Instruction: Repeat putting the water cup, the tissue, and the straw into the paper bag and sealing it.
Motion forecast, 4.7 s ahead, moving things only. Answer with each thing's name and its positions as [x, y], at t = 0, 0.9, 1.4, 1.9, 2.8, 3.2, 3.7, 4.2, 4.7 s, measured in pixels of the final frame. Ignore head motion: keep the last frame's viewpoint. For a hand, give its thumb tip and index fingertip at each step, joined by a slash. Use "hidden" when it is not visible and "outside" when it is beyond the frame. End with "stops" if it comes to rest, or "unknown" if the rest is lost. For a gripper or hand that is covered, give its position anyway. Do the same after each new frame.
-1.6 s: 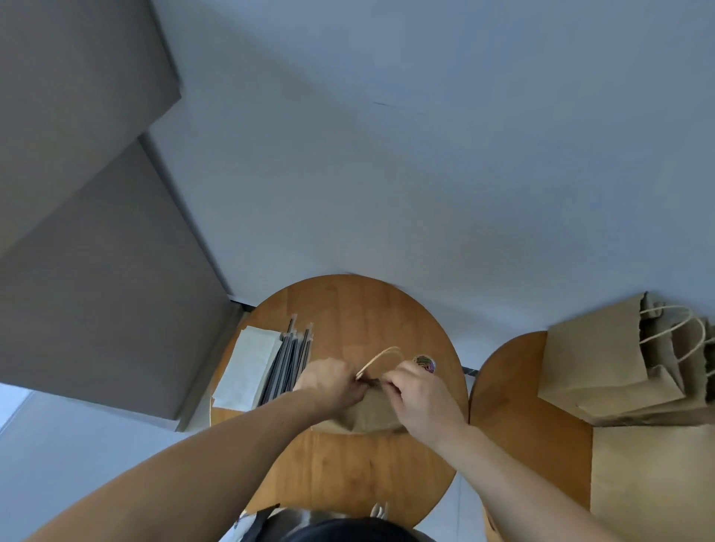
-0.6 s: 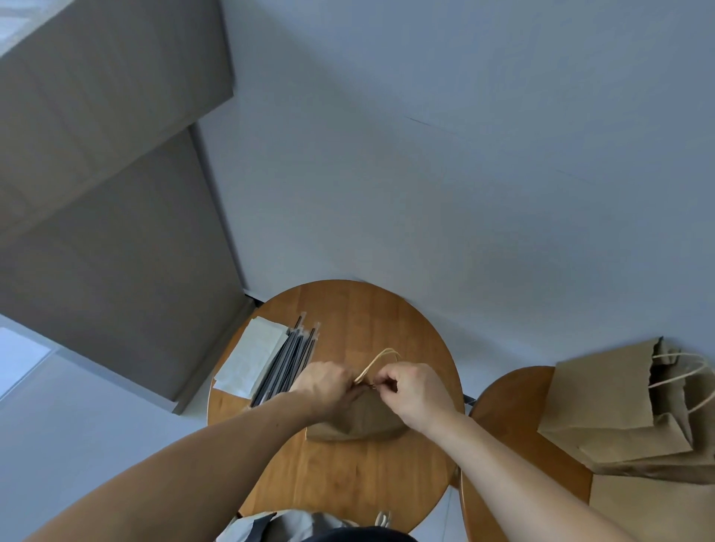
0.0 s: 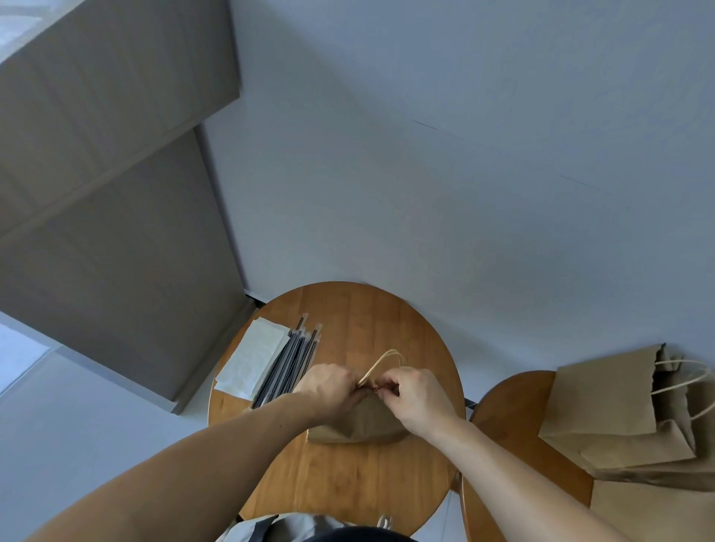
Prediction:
brown paper bag: [360, 419] [358, 417] [359, 416] [359, 414] [363, 413] [364, 417] [361, 384] [226, 315] hidden
red paper clip: hidden hidden hidden hidden [372, 393] [368, 397] [362, 342] [199, 207] hidden
left hand: [369, 385]/[362, 388] [369, 380]/[352, 391] [369, 381]/[351, 390] [367, 378]/[356, 385] [331, 404]/[334, 372] [323, 406]/[330, 397] [309, 357]/[303, 372] [102, 245]/[124, 265] unknown
right hand: [379, 384]/[374, 382] [376, 373]/[375, 372] [379, 373]/[373, 372] [376, 375]/[379, 376] [404, 395]/[415, 376] [409, 412]/[410, 399] [415, 358]/[414, 357] [335, 235]/[342, 238] outside

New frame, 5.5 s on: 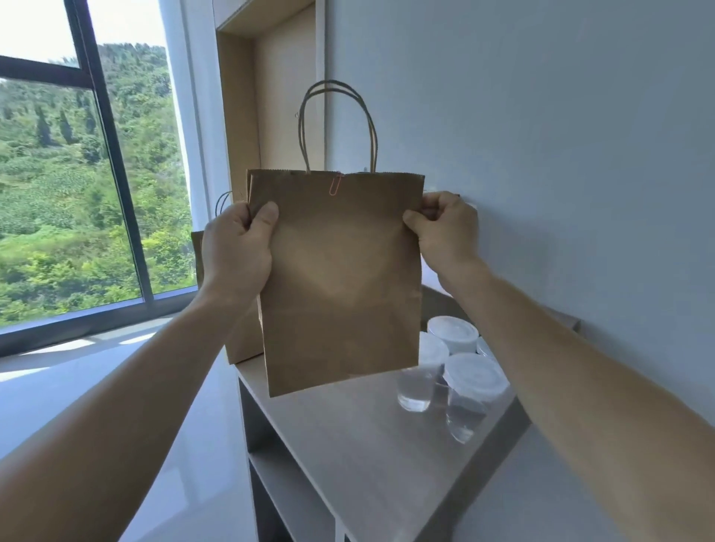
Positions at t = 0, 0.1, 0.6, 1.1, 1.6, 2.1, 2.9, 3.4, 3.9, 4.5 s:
brown paper bag: [340, 277] [326, 267] [336, 288] [351, 283] [362, 286] stops
red paper clip: [335, 184] [325, 185] [344, 237] [352, 239] [354, 238] hidden hidden hidden hidden hidden
left hand: [268, 203]/[268, 236] [266, 202]/[261, 235] [314, 256]/[302, 275] [331, 255]/[319, 272] [349, 259]/[328, 220] [524, 315]/[509, 270] outside unknown
right hand: [405, 212]/[409, 205] [390, 210]/[391, 202] [383, 245]/[379, 241] [396, 243]/[390, 241] [398, 254]/[413, 249] [560, 334]/[579, 323] outside unknown

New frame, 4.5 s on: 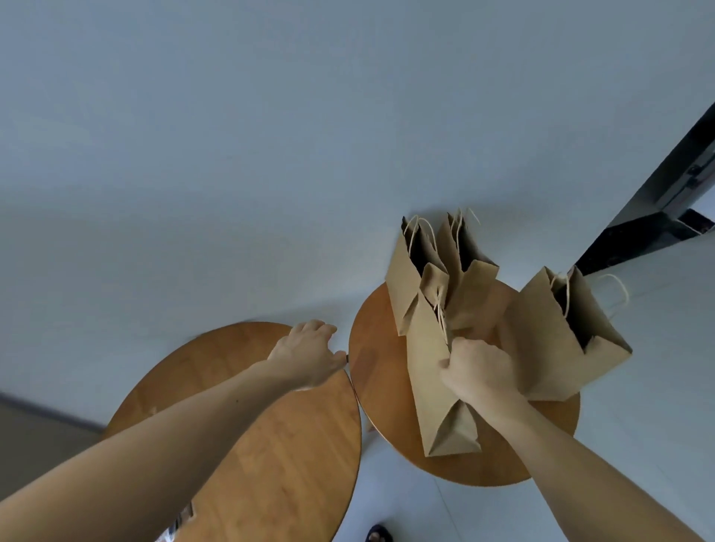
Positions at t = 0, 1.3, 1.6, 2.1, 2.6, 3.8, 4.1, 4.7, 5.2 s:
brown paper bag: [440, 380] [167, 456] [184, 440] [205, 432] [188, 444] stops
left hand: [341, 352]/[332, 323] [179, 464]/[171, 426] [194, 433]/[179, 438] [140, 455]/[138, 461] [145, 471]/[148, 409] outside outside unknown
right hand: [441, 355]/[458, 364] [171, 456]/[216, 434] [215, 428]/[220, 446] [259, 411]/[269, 406] [213, 423]/[219, 380] outside outside outside unknown

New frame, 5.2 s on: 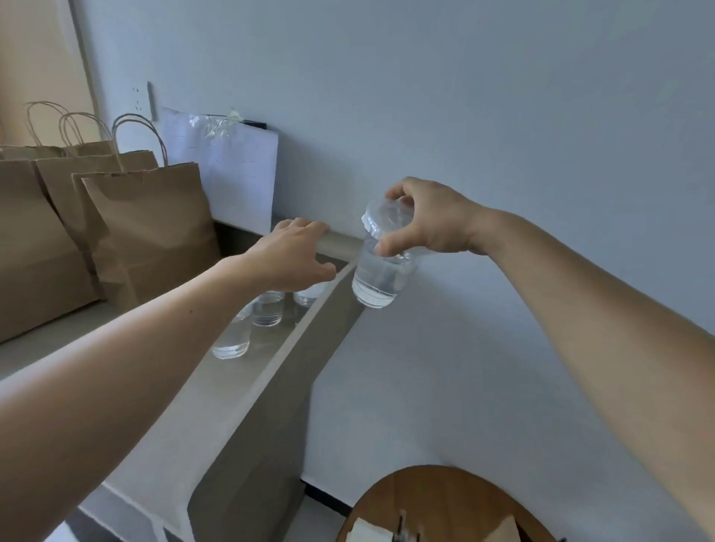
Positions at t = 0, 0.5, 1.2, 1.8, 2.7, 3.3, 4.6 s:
brown paper bag: [508, 532] [508, 532] outside outside outside outside outside
lidded clear water cup: [385, 255] [555, 406] [590, 518] outside outside outside outside
left hand: [331, 267]/[326, 223] [482, 386]/[477, 339] outside outside outside outside [502, 528]/[486, 469]
right hand: [375, 249]/[384, 196] [539, 406]/[548, 344] [575, 533]/[578, 469] outside/[556, 513] outside outside [529, 541]/[529, 494]

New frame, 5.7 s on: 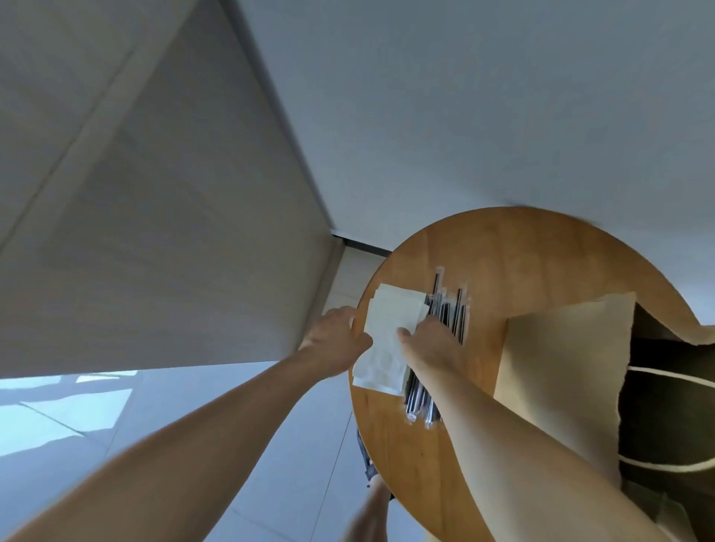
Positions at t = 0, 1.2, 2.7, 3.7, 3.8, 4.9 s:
brown paper bag: [609, 408] [609, 408] [609, 408] [609, 408] [600, 419] [630, 432]
white tissue: [389, 338] [389, 339] [545, 259] outside outside [588, 400]
wrapped black straw: hidden [453, 357] [574, 305] outside outside [587, 401]
left hand: [365, 333]/[362, 325] [381, 325]/[385, 323] [578, 275]/[575, 257] [691, 499]/[580, 376] [659, 439]/[594, 424] [553, 399]/[579, 416]
right hand: [405, 326]/[417, 339] [435, 359]/[448, 362] [551, 305]/[594, 292] outside outside [571, 409]/[570, 397]

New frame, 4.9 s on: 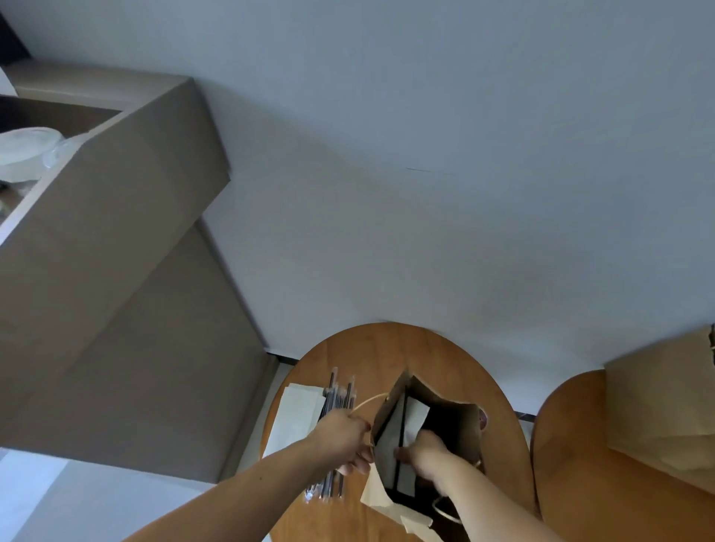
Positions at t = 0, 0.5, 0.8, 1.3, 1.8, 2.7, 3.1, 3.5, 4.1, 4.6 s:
brown paper bag: [425, 458] [427, 454] [428, 457] [416, 463] [411, 461] [415, 471] [424, 480] [432, 477] [439, 479] [447, 478]
white tissue: [402, 441] [402, 448] [402, 450] [412, 464] [412, 464] hidden hidden hidden hidden hidden
wrapped black straw: [401, 441] [403, 443] [403, 449] [402, 456] hidden hidden hidden hidden hidden hidden
left hand: [359, 429]/[373, 437] [360, 418]/[372, 422] [364, 406]/[370, 419] [393, 422]/[392, 429] [408, 470]/[408, 452] [407, 453]/[398, 470] [416, 450]/[405, 458] [425, 436]/[408, 447] [427, 430]/[411, 441] [425, 435]/[424, 440]
right hand: [394, 450]/[396, 443] [400, 447]/[408, 447] [397, 446]/[418, 435] [425, 410]/[429, 406] [441, 422]/[443, 437] [458, 434]/[440, 398] [455, 458]/[472, 469] [470, 443]/[462, 453] [485, 417]/[484, 426] [475, 417]/[473, 424]

